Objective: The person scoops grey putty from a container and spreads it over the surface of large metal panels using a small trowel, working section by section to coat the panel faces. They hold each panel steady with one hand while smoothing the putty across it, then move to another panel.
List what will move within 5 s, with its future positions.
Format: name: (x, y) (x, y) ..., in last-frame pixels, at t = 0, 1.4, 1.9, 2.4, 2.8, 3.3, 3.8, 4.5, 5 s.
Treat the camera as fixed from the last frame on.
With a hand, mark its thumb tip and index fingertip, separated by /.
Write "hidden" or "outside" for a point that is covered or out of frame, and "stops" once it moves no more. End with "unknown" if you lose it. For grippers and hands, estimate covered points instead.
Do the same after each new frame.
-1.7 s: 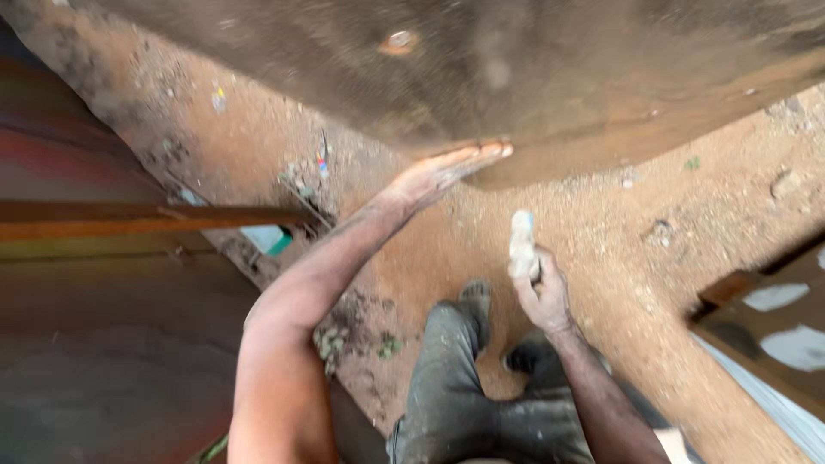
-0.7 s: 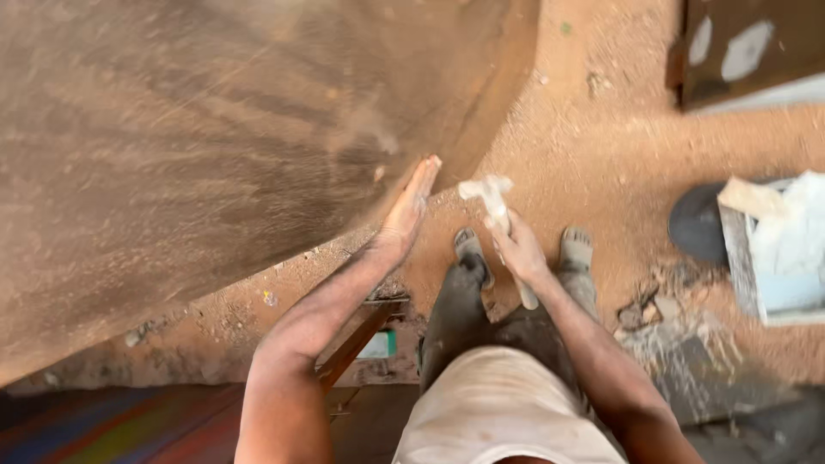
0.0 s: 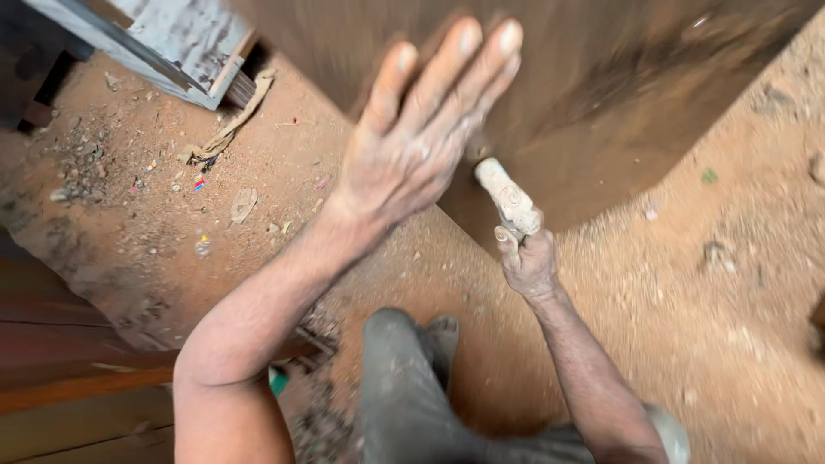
small putty-stained hammer: (517, 219) (509, 164) (630, 302) (714, 345) stops
left hand: (441, 111)/(488, 72) (460, 100)/(441, 37) unknown
right hand: (501, 226)/(509, 207) (510, 213)/(525, 198) (649, 319)/(652, 315) (707, 409)/(708, 382) outside outside outside outside outside

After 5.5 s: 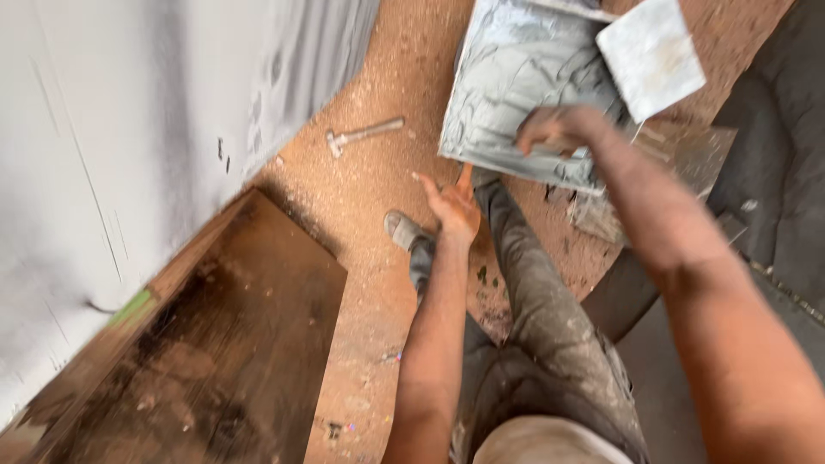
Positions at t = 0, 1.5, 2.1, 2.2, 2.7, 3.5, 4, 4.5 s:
wide putty trowel with wooden handle: (557, 146) (522, 158) (547, 166) (559, 157) (529, 148) (414, 264) hidden hidden
left hand: (409, 168)/(455, 172) (395, 169)/(464, 160) (403, 179)/(441, 181) (404, 181)/(440, 183) (399, 181)/(440, 181) (298, 364)/(269, 354) outside outside
right hand: (513, 163)/(511, 160) (477, 166)/(469, 164) (501, 182)/(492, 163) (515, 168)/(503, 161) (494, 158)/(490, 157) (466, 289)/(415, 244) unknown

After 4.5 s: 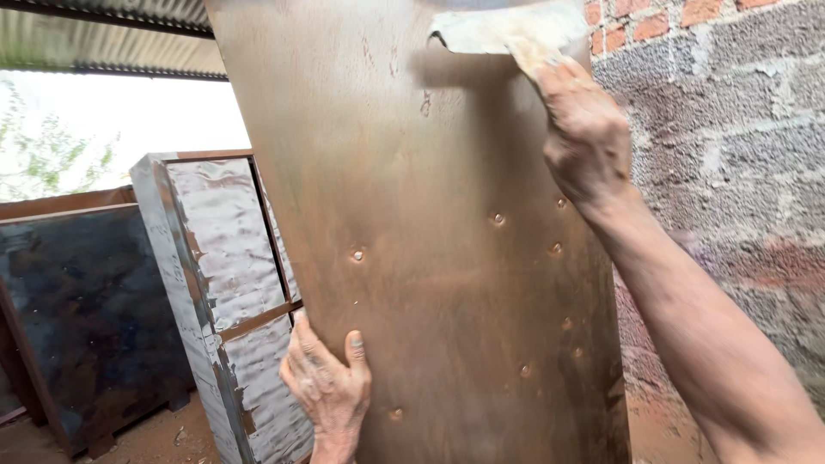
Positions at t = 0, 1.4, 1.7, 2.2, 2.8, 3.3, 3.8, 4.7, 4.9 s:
wide putty trowel with wooden handle: (518, 39) (586, 61) outside outside outside (313, 55) (152, 89) (516, 39) (534, 40)
left hand: (360, 334)/(301, 316) (324, 320)/(321, 340) (326, 322)/(319, 340) (327, 321)/(324, 343) (329, 325)/(329, 344) (338, 324)/(344, 338) (338, 323)/(341, 336) (295, 334)/(293, 348) (289, 335)/(289, 352)
right hand: (562, 94)/(534, 57) (601, 36)/(606, 62) outside outside (412, 12)/(426, 9) (204, 53)/(224, 44) (150, 130)/(122, 88) (581, 63)/(552, 64) (590, 60)/(568, 56)

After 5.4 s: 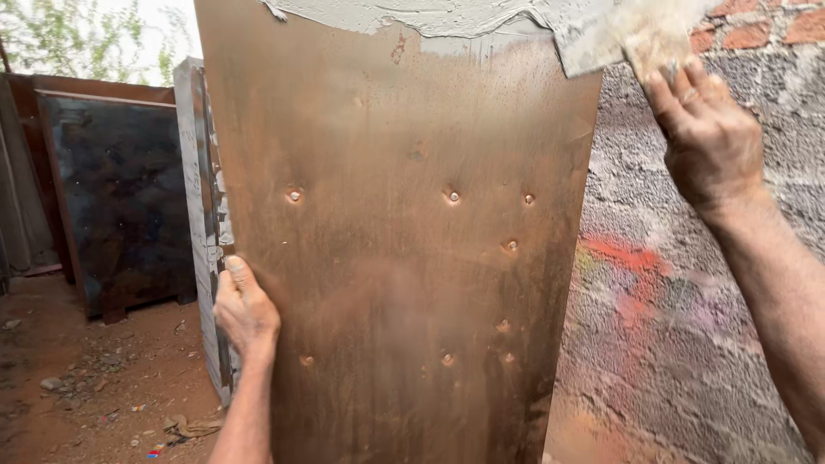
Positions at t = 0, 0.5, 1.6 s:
wide putty trowel with wooden handle: (642, 28) (625, 209) outside
left hand: (235, 257)/(251, 279) (253, 259)/(265, 281) (270, 222)/(277, 251)
right hand: (668, 93)/(653, 79) (605, 284)/(629, 268) outside

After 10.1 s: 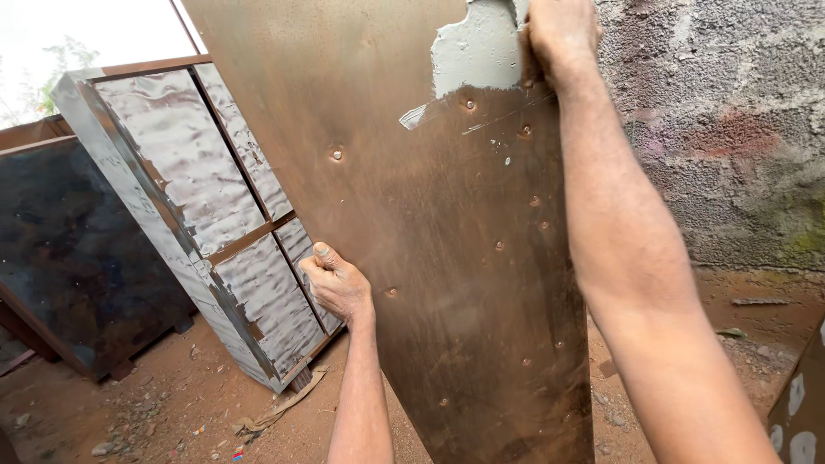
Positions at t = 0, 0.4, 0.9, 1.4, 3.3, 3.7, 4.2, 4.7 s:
wide putty trowel with wooden handle: (526, 26) (452, 73) (340, 121) (246, 149) (401, 50) (431, 163) (308, 133) (311, 119)
left hand: (319, 243)/(328, 265) (319, 249)/(324, 261) (330, 256)/(337, 264) (349, 263)/(352, 275) (338, 237)/(341, 260) (340, 238)/(343, 258) (344, 235)/(347, 259) (338, 242)/(344, 262)
right hand: outside/(533, 13) (451, 27)/(467, 34) (272, 114)/(303, 64) (143, 146)/(167, 141) (475, 58)/(422, 49) (446, 217)/(413, 174) (343, 100)/(327, 116) (335, 105)/(315, 120)

